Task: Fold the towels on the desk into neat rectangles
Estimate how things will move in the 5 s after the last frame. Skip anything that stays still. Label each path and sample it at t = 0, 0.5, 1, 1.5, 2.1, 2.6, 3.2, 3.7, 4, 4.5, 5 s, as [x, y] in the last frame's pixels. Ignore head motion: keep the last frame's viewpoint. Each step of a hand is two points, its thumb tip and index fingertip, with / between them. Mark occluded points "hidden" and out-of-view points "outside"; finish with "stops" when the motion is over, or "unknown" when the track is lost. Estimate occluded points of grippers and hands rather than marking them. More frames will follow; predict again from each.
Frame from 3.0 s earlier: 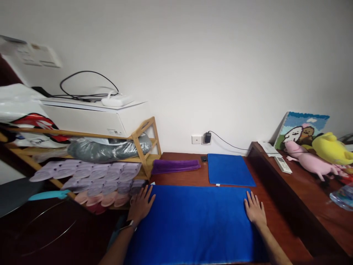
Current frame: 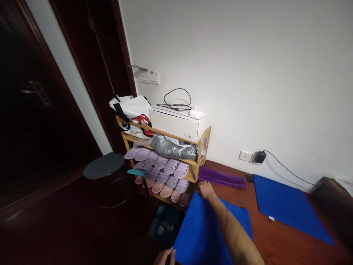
blue towel: [210, 232] [215, 239] [238, 254] outside outside outside outside outside [252, 251] [248, 248] [245, 246]
right hand: [198, 190]/[197, 190] [214, 183]/[213, 182] [258, 188]/[253, 187] [243, 200]/[235, 193] outside outside outside outside [287, 227]/[280, 219] [268, 232]/[269, 221] [268, 225]/[270, 215]

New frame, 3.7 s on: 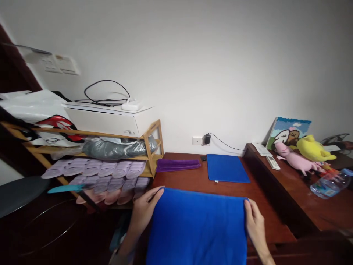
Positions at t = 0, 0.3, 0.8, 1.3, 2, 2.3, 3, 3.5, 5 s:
blue towel: [199, 228] [197, 213] [198, 213] [198, 213] [196, 212] [198, 212] stops
left hand: [161, 189]/[163, 187] [179, 183]/[180, 180] [186, 196]/[187, 187] [184, 190]/[182, 182] [187, 191]/[185, 183] [186, 190]/[185, 182] [187, 189]/[187, 181] [181, 206]/[180, 195] [172, 222]/[172, 217]
right hand: [245, 202]/[241, 200] [220, 186]/[219, 183] [212, 195]/[214, 187] [214, 190]/[216, 183] [208, 191]/[210, 183] [213, 189]/[216, 182] [213, 189]/[215, 182] [215, 204]/[217, 195] [231, 221]/[230, 214]

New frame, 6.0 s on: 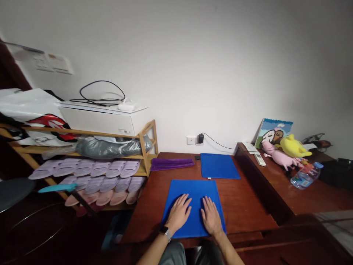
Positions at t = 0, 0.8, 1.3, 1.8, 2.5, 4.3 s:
left hand: [187, 208]/[190, 201] [185, 191]/[184, 183] [187, 191]/[188, 182] [181, 190]/[178, 183] [179, 187]/[177, 180] [173, 214]/[174, 202]
right hand: [203, 210]/[203, 200] [196, 189]/[199, 182] [199, 189]/[201, 182] [212, 189]/[215, 183] [207, 187]/[208, 181] [215, 213]/[217, 202]

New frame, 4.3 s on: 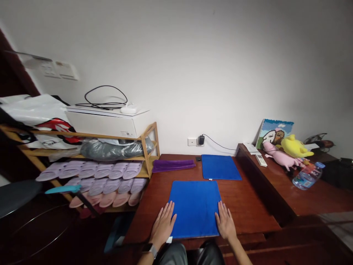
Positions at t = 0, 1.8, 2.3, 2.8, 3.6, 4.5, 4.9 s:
blue towel: [196, 208] [196, 209] [194, 208] [195, 208] [195, 208] [196, 204] [200, 201]
right hand: [216, 213]/[218, 203] [219, 202]/[218, 197] [193, 191]/[194, 183] [211, 189]/[214, 182] [214, 188]/[216, 182] [216, 181]/[216, 183] [228, 181]/[225, 180]

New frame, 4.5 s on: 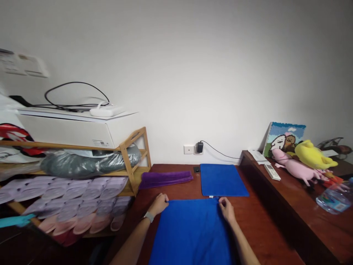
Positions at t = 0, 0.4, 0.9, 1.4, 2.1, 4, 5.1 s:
blue towel: [193, 234] [199, 235] [231, 200] [219, 179] [222, 180] stops
purple towel: [166, 179] [166, 179] [166, 179] [166, 179] [166, 179] [191, 249] [193, 241]
left hand: [166, 204]/[167, 202] [172, 198]/[169, 199] [205, 181]/[205, 184] [202, 157]/[204, 157] [185, 197]/[188, 193] [122, 260]/[130, 245] [152, 215]/[153, 205]
right hand: [219, 200]/[219, 201] [235, 203]/[230, 200] [279, 190]/[274, 185] [235, 165]/[234, 161] [237, 194]/[237, 188] unknown

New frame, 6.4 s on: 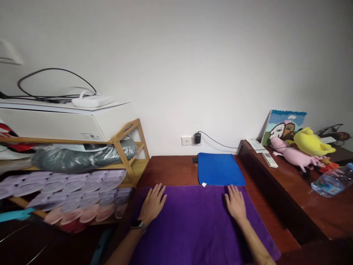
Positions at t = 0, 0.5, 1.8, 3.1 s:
left hand: [167, 195]/[167, 187] [153, 201]/[153, 190] [167, 221]/[169, 207] [151, 249]/[156, 229]
right hand: [224, 195]/[226, 186] [231, 196]/[232, 188] [220, 220]/[219, 207] [226, 242]/[223, 223]

